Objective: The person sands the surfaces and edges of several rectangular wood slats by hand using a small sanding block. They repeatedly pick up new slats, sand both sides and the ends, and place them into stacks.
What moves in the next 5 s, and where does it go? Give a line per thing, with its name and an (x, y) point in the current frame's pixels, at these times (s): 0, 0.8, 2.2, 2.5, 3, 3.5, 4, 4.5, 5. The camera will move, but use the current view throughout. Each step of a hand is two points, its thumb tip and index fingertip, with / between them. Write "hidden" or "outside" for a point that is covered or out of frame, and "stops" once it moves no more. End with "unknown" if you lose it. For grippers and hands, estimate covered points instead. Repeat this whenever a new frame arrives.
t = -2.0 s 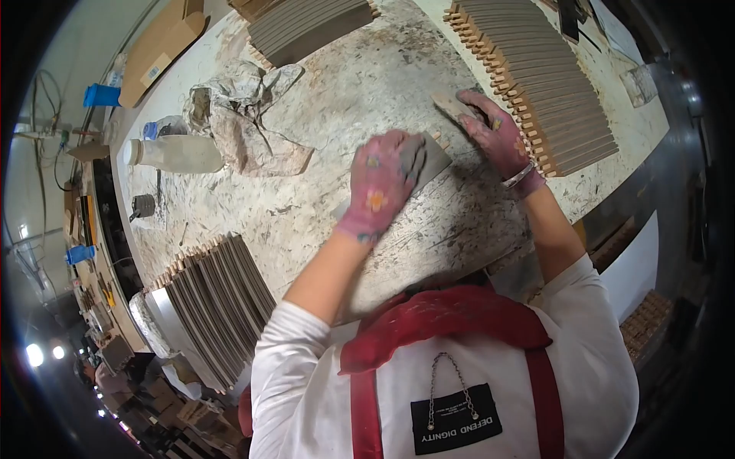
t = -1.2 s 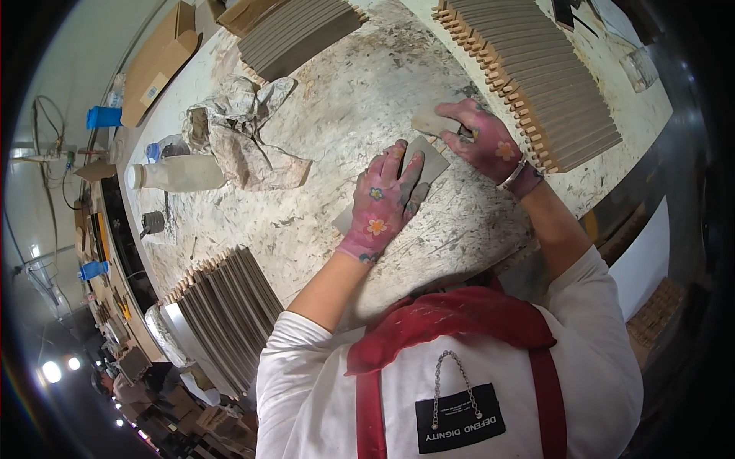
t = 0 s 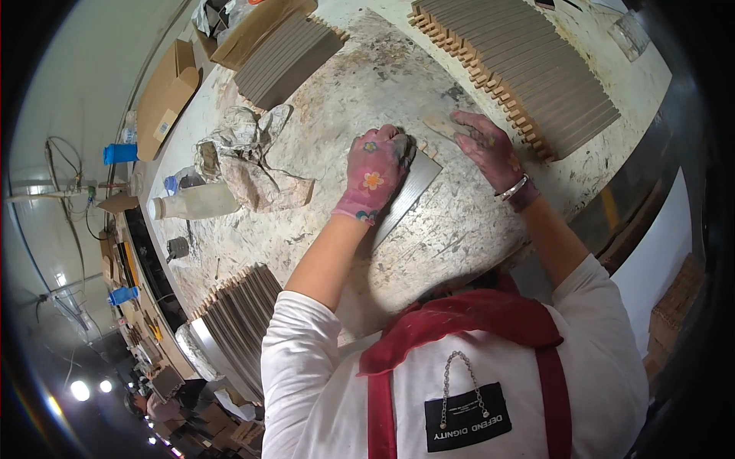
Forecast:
small sanding block: (443, 126) (447, 127) (247, 289) (190, 343) (188, 310) (145, 291) (158, 248) (179, 226) (178, 229)
small metal putty scraper: hidden hidden (169, 258) (169, 258) (169, 258) (169, 258) (169, 258) (173, 240) (166, 248)
left hand: (408, 150)/(406, 141) (413, 146)/(414, 136) (182, 322)/(171, 308) (226, 348)/(228, 317) (193, 332)/(195, 308) (159, 282)/(159, 273) (176, 258)/(168, 246) (181, 239)/(179, 232) (169, 244)/(170, 242)
right hand: (456, 137)/(453, 116) (457, 138)/(457, 116) (253, 303)/(247, 272) (199, 352)/(188, 331) (204, 327)/(190, 304) (154, 315)/(141, 272) (161, 253)/(152, 239) (179, 235)/(184, 218) (183, 234)/(179, 223)

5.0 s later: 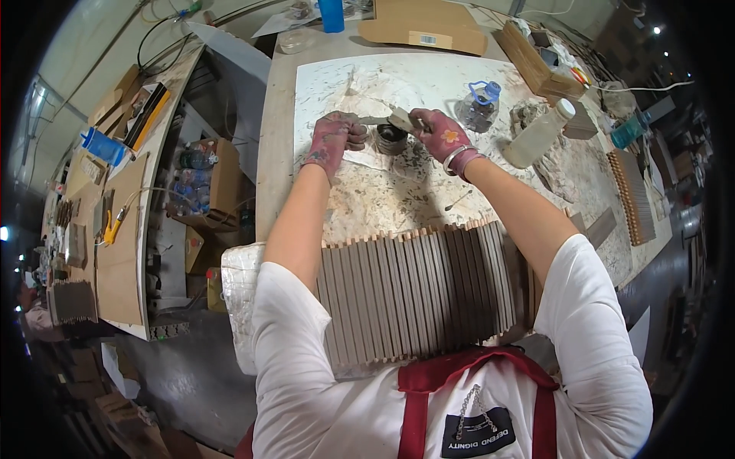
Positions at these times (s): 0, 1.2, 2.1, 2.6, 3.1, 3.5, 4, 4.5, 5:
small sanding block: (405, 122) (413, 129) (403, 131) (397, 134) (403, 129) (415, 115) (589, 142) (632, 225) (613, 277)
small metal putty scraper: (372, 120) (395, 130) (379, 126) (378, 118) (382, 118) (391, 125) (384, 119) stops
left hand: (348, 123)/(350, 123) (379, 145)/(389, 142) (362, 144)/(360, 135) (369, 132)/(366, 123) (370, 131)/(367, 121) (383, 130)/(380, 124) (408, 130)/(405, 102) (574, 361)/(597, 344) (563, 343)/(577, 326)
right hand: (413, 132)/(411, 118) (432, 134)/(420, 136) (420, 130)/(408, 134) (414, 140)/(409, 121) (405, 133)/(403, 137) (418, 120)/(416, 118) (588, 130)/(572, 102) (638, 245)/(640, 216) (622, 283)/(619, 261)

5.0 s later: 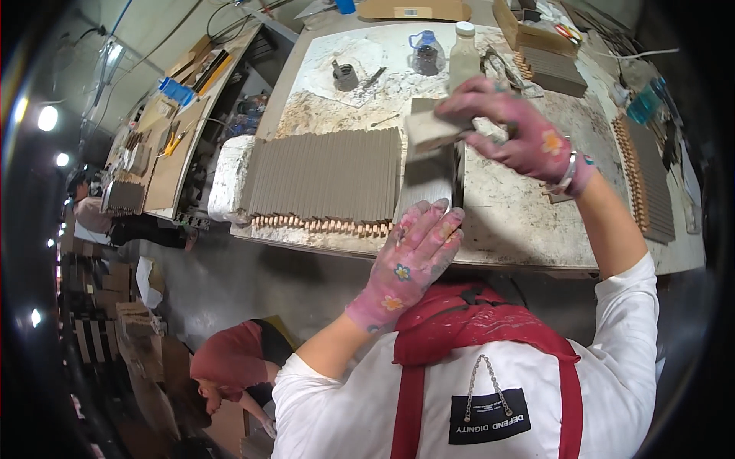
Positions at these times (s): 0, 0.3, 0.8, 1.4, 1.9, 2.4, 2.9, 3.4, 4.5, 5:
small sanding block: (434, 129) (403, 165) (402, 148) (423, 98) (625, 181) (611, 172) (604, 177) (601, 171) stops
left hand: (441, 254)/(458, 234) (445, 253)/(462, 235) (451, 250)/(464, 235) (443, 248)/(457, 234) (567, 242)/(577, 223) (587, 191)/(586, 160) (586, 201)/(589, 177) (587, 200)/(587, 176) (577, 199)/(582, 176) (586, 190)/(591, 169)
right hand: (467, 147)/(446, 113) (440, 163)/(409, 150) (429, 145)/(406, 134) (444, 102)/(423, 85) (629, 191)/(626, 182) (615, 177)/(612, 169) (607, 186)/(608, 175) (605, 183)/(607, 170) (604, 184)/(607, 168) (600, 192)/(609, 172)

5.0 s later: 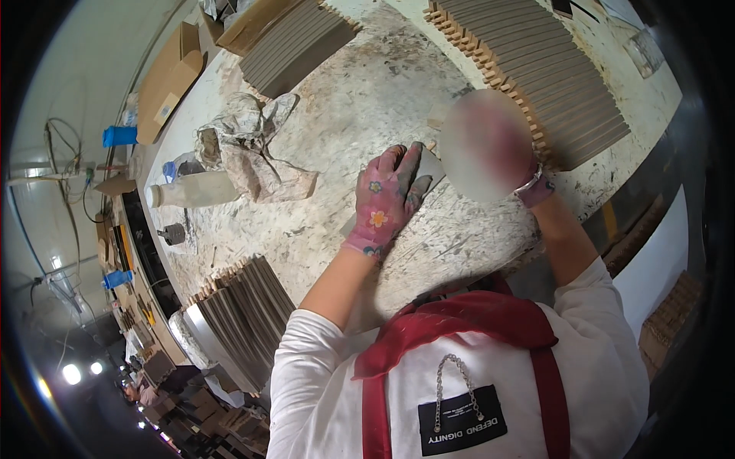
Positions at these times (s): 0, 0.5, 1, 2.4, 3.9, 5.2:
small sanding block: (440, 126) (448, 121) (447, 123) (430, 118) (429, 136) (353, 181)
grey wood slat with dowels: (403, 192) (407, 191) (407, 198) (405, 201) (422, 184) (397, 201)
left hand: (424, 181)/(416, 145) (418, 169)/(413, 138) (405, 148)/(398, 117) (406, 148)/(410, 136) (430, 204)/(404, 157) (404, 224)/(403, 211)
right hand: (460, 147)/(454, 117) (474, 141)/(478, 115) (477, 155)/(479, 122) (447, 128)/(441, 113) (444, 146)/(438, 121) (368, 188)/(356, 163)

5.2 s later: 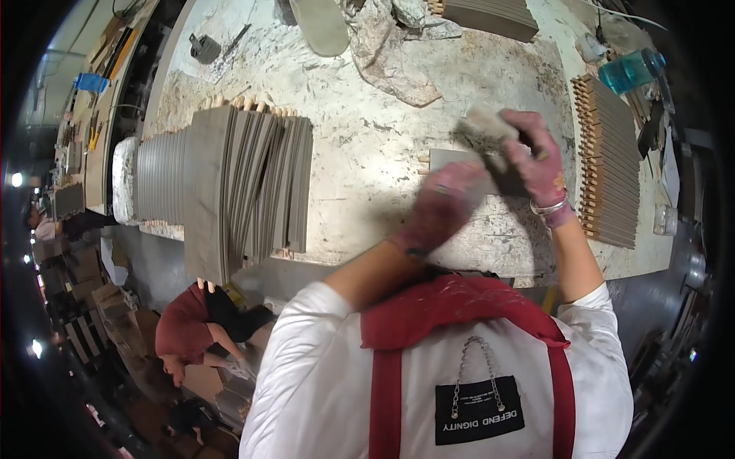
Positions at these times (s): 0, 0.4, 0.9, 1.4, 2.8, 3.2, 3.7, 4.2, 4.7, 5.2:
small sanding block: (490, 127) (494, 133) (461, 139) (447, 130) (552, 154) (506, 131) (560, 135) (555, 185) (526, 212) (501, 244)
grey wood slat with dowels: (471, 171) (467, 172) (467, 174) (469, 172) (490, 173) (470, 176) (479, 173) (480, 219) (479, 216) (471, 217)
left hand: (472, 192)/(478, 182) (424, 157)/(422, 154) (483, 228)/(493, 199) (480, 241)/(487, 198) (455, 182)/(470, 143) (451, 194)/(467, 149) (448, 194)/(466, 154) (444, 247)/(471, 219) (445, 240)/(458, 205) (471, 209)/(488, 191)
right hand: (503, 141)/(503, 118) (503, 148)/(505, 132) (476, 156)/(470, 132) (462, 148)/(453, 131) (561, 170)/(559, 159) (510, 150)/(511, 133) (570, 152)/(568, 139) (568, 199)/(564, 184) (525, 228)/(535, 212) (503, 266)/(515, 242)

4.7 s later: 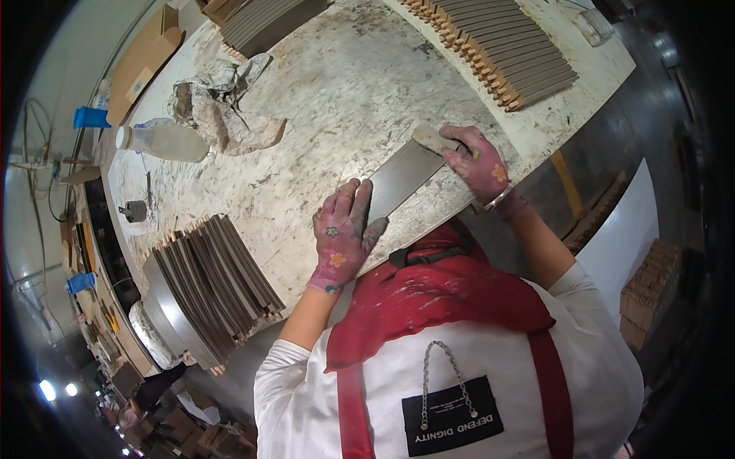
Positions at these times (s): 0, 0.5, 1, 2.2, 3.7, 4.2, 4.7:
small sanding block: (434, 140) (424, 188) (414, 201) (326, 140) (406, 102) stops
grey wood slat with dowels: (399, 178) (393, 184) (391, 182) (374, 163) (381, 168) (387, 168) (398, 165)
left hand: (381, 222)/(366, 186) (379, 180)/(381, 154) (380, 174)/(386, 152) (434, 197)/(413, 159) (292, 175)/(294, 182) (346, 199)/(322, 173) (395, 195)/(372, 148)
right hand: (443, 154)/(443, 132) (447, 204)/(431, 177) (433, 199)/(417, 197) (342, 142)/(326, 127) (416, 111)/(415, 94) (416, 112)/(417, 95) (415, 116)/(414, 102)

